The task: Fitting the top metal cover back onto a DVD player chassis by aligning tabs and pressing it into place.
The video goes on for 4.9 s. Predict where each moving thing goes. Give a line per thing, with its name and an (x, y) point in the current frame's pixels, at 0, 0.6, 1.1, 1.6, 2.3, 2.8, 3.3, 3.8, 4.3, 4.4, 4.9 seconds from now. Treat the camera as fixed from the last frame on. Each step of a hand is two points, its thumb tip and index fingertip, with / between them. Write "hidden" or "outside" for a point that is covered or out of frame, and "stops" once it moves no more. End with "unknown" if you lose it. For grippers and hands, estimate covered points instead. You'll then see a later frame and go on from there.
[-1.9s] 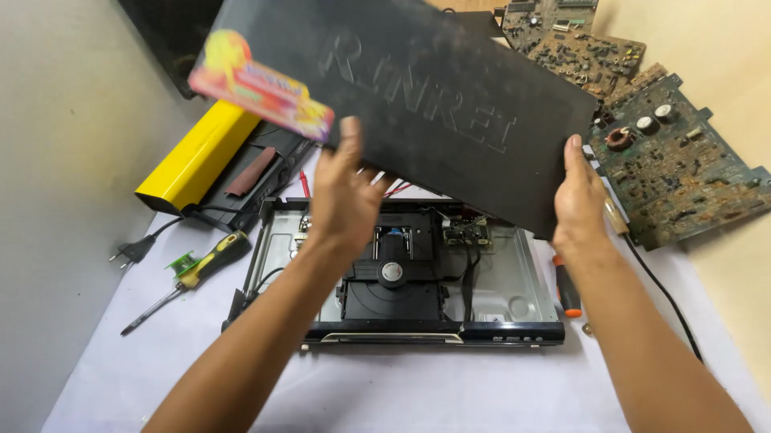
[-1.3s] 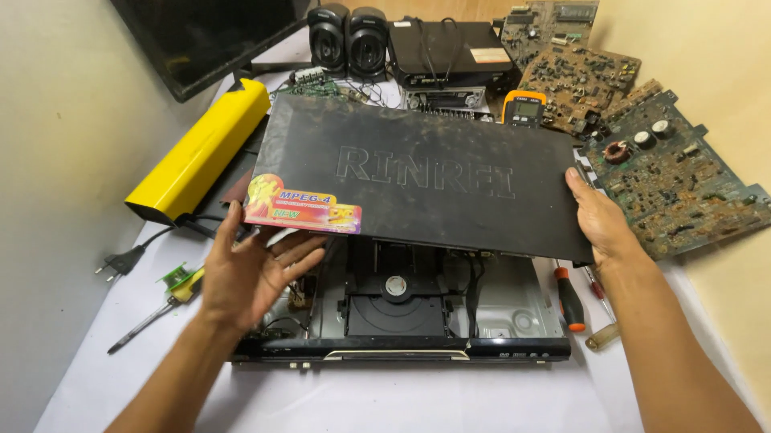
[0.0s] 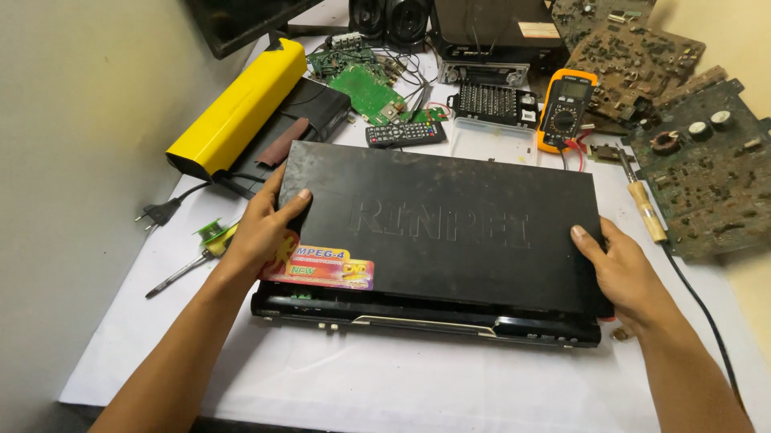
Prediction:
black metal DVD player cover: (436, 226) (432, 229) (430, 231) (429, 229) (432, 209) (432, 203) (432, 201) (428, 204) stops
left hand: (307, 192)/(302, 160) (304, 194)/(298, 156) (302, 199)/(306, 167) (297, 193)/(304, 158) (304, 172)/(300, 129) (307, 169)/(304, 128) (307, 167)/(303, 125) (317, 165)/(311, 123) (321, 157)/(306, 131) (312, 164)/(298, 141) (306, 170)/(292, 146)
right hand: (577, 228)/(565, 215) (568, 233)/(554, 220) (563, 235)/(550, 224) (563, 234)/(556, 214) (568, 218)/(565, 198) (566, 208)/(571, 188) (568, 211)/(574, 189) (567, 210)/(578, 190) (571, 211)/(576, 196) (569, 211)/(574, 197) (556, 212)/(565, 195)

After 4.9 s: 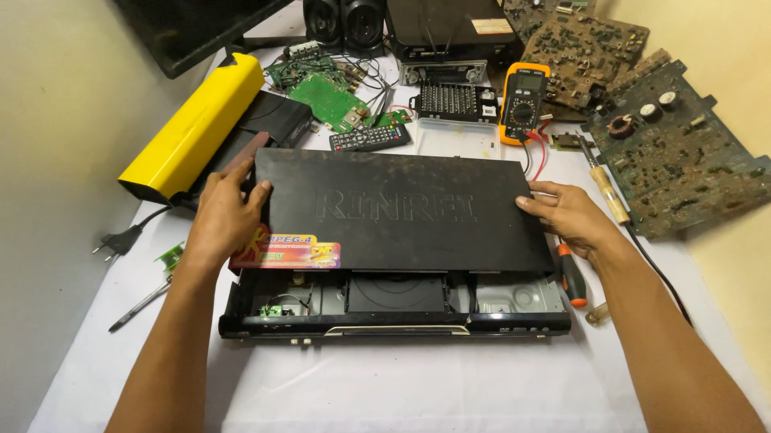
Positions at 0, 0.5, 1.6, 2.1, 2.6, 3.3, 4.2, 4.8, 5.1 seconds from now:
black metal DVD player cover: (393, 209) (396, 212) (433, 134) (433, 151) (430, 141) (434, 115) (443, 117) (442, 104) (444, 100)
open DVD player chassis: (395, 301) (395, 301) (415, 231) (401, 239) (399, 238) (387, 218) (381, 221) stops
left hand: (263, 183)/(248, 160) (267, 215)/(245, 219) (278, 142)/(252, 99) (266, 147)/(235, 94) (265, 134)/(224, 77) (244, 86)/(201, 23) (226, 87)/(251, 70) (224, 81)/(252, 66) (225, 74)/(247, 54)
right hand: (520, 203)/(529, 185) (520, 204)/(529, 189) (605, 129)/(626, 90) (616, 135)/(640, 99) (613, 133)/(640, 98) (628, 120)/(660, 82) (664, 107)/(725, 63) (682, 75)/(691, 34) (667, 59)/(677, 21)

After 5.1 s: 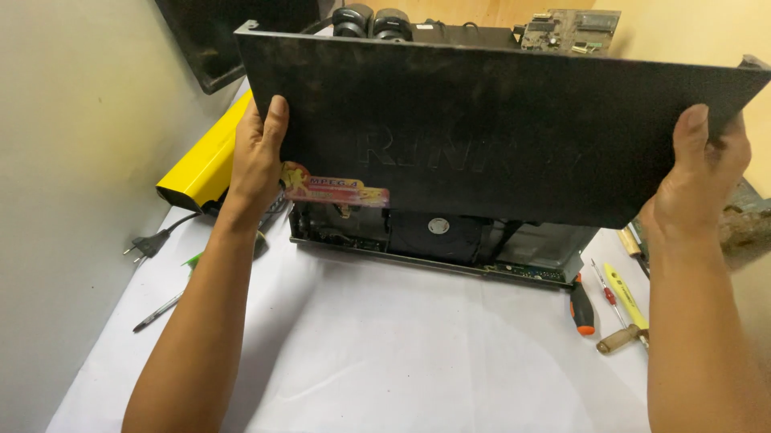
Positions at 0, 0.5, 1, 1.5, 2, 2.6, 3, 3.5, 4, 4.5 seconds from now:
left hand: (279, 102)/(296, 83) (289, 110)/(286, 73) (286, 112)/(285, 78) (287, 102)/(284, 70) (279, 111)/(288, 78) (284, 118)/(272, 113) (279, 127)/(288, 86) (277, 129)/(273, 115) (282, 126)/(282, 105) (276, 132)/(281, 97)
right hand: (686, 110)/(694, 76) (700, 114)/(686, 96) (659, 158)/(653, 129) (651, 174)/(650, 143) (655, 178)/(655, 142) (648, 179)/(636, 151) (645, 170)/(637, 137) (635, 177)/(630, 142) (598, 176)/(606, 152) (592, 169)/(615, 132)

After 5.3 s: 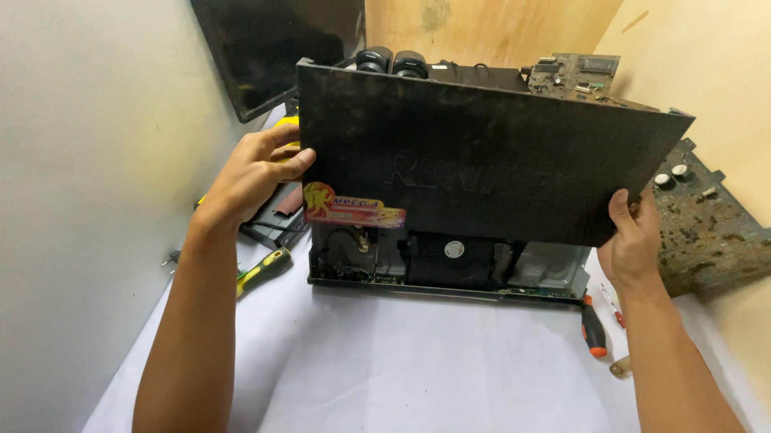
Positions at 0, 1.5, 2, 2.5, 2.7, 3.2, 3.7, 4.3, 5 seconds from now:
black metal DVD player cover: (477, 162) (463, 158) (446, 201) (440, 219) (438, 221) (443, 214) (439, 222) stops
open DVD player chassis: (451, 262) (448, 268) (446, 298) (441, 309) stops
left hand: (313, 153)/(319, 137) (321, 126)/(326, 146) (322, 173)/(324, 185) (324, 197)/(328, 186) (325, 202)/(329, 189) (330, 185)/(328, 205) (327, 201)/(325, 217) (324, 204)/(320, 194) (306, 251)/(310, 225)
right hand: (623, 189)/(625, 155) (610, 176)/(610, 172) (573, 208)/(576, 204) (558, 230)/(556, 227) (554, 230)/(543, 231) (558, 229)/(561, 222) (552, 237)/(558, 227) (485, 244)/(488, 210) (402, 197)/(412, 173)

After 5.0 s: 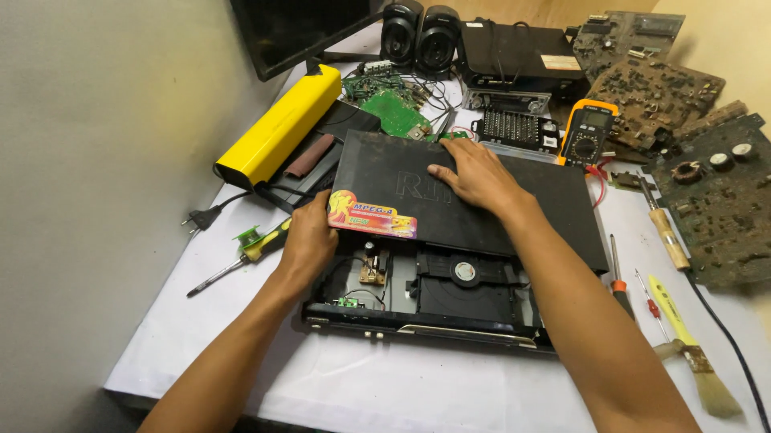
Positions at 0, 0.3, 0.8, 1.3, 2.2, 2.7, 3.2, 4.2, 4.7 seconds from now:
black metal DVD player cover: (464, 200) (463, 199) (463, 200) (466, 199) (472, 195) (482, 209) stops
left hand: (327, 218)/(332, 192) (328, 221)/(333, 194) (323, 219)/(332, 192) (338, 237)/(341, 190) (358, 180)/(354, 183) (366, 184)/(356, 194) stops
right hand: (430, 168)/(441, 142) (429, 166)/(440, 143) (432, 167)/(441, 143) (428, 162)/(441, 141) (421, 148)/(434, 136) (343, 140)/(370, 134) (325, 180)/(349, 170) (329, 160)/(350, 163) (324, 164)/(347, 165)

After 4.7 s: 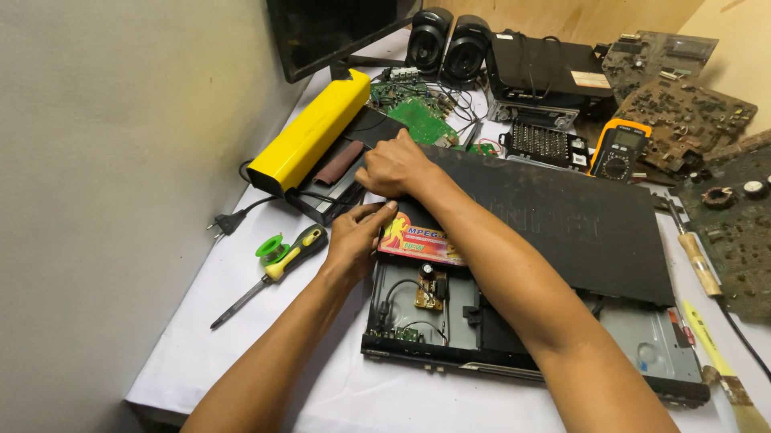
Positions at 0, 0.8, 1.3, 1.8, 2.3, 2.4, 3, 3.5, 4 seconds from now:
black metal DVD player cover: (524, 224) (534, 217) (577, 165) (600, 161) (604, 176) (599, 176) (604, 190) (640, 188) (640, 187)
open DVD player chassis: (508, 325) (537, 324) (557, 286) (574, 275) (580, 286) (577, 286) (585, 293) (651, 296) (647, 293)
left hand: (402, 201)/(390, 206) (400, 204)/(393, 194) (415, 143)/(406, 126) (419, 151)/(416, 111) (419, 146)/(425, 146) (416, 147)/(423, 146) (407, 167)/(414, 151) (419, 100)/(407, 36) (418, 97)/(410, 34)
right hand: (358, 174)/(379, 176) (687, 214)/(716, 212) (743, 214)/(730, 210) outside/(763, 257) outside outside outside outside outside

